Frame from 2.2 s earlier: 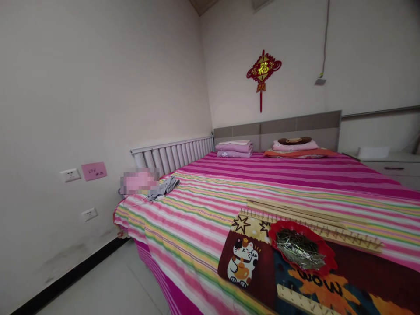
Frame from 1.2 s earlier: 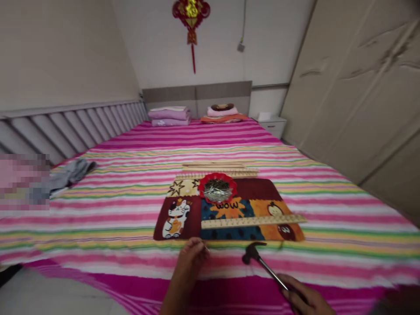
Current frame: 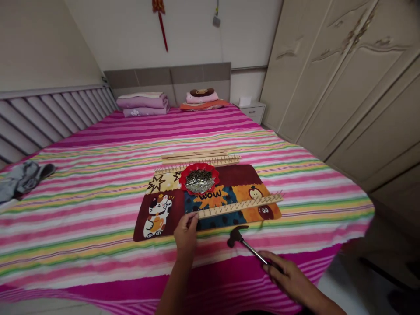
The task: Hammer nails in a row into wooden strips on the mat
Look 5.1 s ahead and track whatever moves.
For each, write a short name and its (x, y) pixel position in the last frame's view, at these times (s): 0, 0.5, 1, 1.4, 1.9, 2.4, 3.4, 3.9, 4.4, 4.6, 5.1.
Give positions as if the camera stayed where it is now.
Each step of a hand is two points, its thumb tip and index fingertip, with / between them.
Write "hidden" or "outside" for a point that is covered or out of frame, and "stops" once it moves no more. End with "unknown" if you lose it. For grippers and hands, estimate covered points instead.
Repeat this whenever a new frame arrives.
claw hammer: (251, 249) (244, 240) (219, 218) (236, 238) (253, 252) stops
left hand: (197, 215)/(197, 214) (199, 216)/(200, 215) (199, 217)/(201, 216) (199, 217)/(201, 216) (185, 195)/(186, 194) (194, 187)/(195, 189) (190, 184)/(193, 184) (182, 211)/(182, 205) (190, 217)/(189, 214) stops
right hand: (262, 264)/(254, 256) (260, 260)/(246, 240) (236, 240)/(223, 221) (252, 260)/(239, 238) (267, 268)/(256, 252) stops

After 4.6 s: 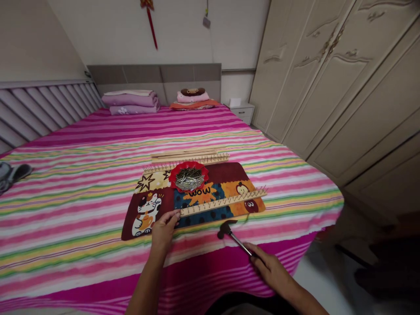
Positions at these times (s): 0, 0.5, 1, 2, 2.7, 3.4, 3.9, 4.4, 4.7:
claw hammer: (240, 243) (240, 244) (223, 236) (234, 249) (237, 245) stops
left hand: (180, 213)/(180, 211) (180, 212)/(180, 211) (182, 213)/(184, 213) (176, 216)/(176, 213) (181, 182)/(178, 183) (171, 181)/(169, 183) (169, 193)/(167, 188) (170, 212)/(168, 208) (174, 212)/(173, 211)
right hand: (250, 255)/(241, 243) (250, 256)/(241, 243) (234, 251)/(224, 234) (244, 260)/(235, 245) (247, 256)/(239, 245) stops

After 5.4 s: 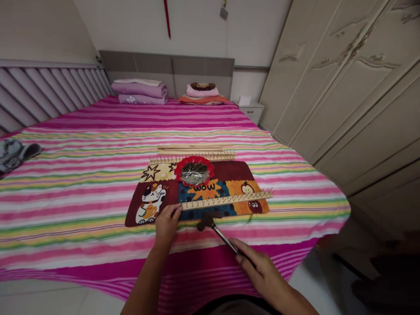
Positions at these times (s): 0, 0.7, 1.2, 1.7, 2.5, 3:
claw hammer: (224, 238) (197, 217) (242, 257) (250, 260) (248, 257) (242, 251)
wooden strip studded with nails: (225, 200) (225, 200) (222, 200) (217, 201) (206, 211) (202, 199)
left hand: (180, 208)/(182, 207) (179, 209)/(182, 209) (182, 210)/(178, 201) (181, 214)/(176, 207) (159, 222)/(156, 214) (156, 217)/(154, 209)
right hand: (237, 255)/(227, 237) (211, 232)/(200, 215) (255, 272)/(245, 259) (266, 275)/(253, 264) (254, 244)/(246, 238) (249, 238)/(241, 232)

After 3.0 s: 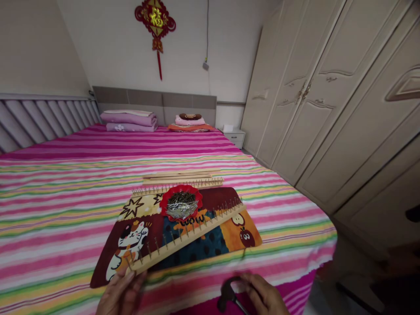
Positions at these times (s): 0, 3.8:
wooden strip studded with nails: (190, 236) (203, 264)
bare wooden strip with holes: (178, 179) (171, 197)
left hand: (135, 270)/(132, 258) (149, 270)/(148, 263)
right hand: (245, 285)/(237, 276) (237, 187)/(238, 183)

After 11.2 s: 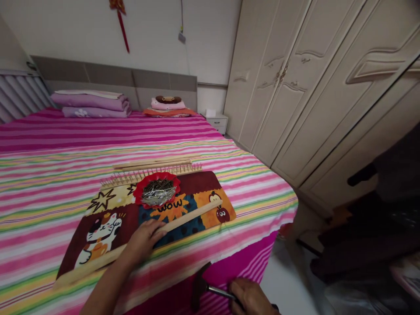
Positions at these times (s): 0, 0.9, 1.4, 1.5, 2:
bare wooden strip with holes: (151, 236) (137, 238) (132, 244) stops
left hand: (164, 230)/(167, 227) (156, 234)/(160, 226) (151, 239)/(156, 232) stops

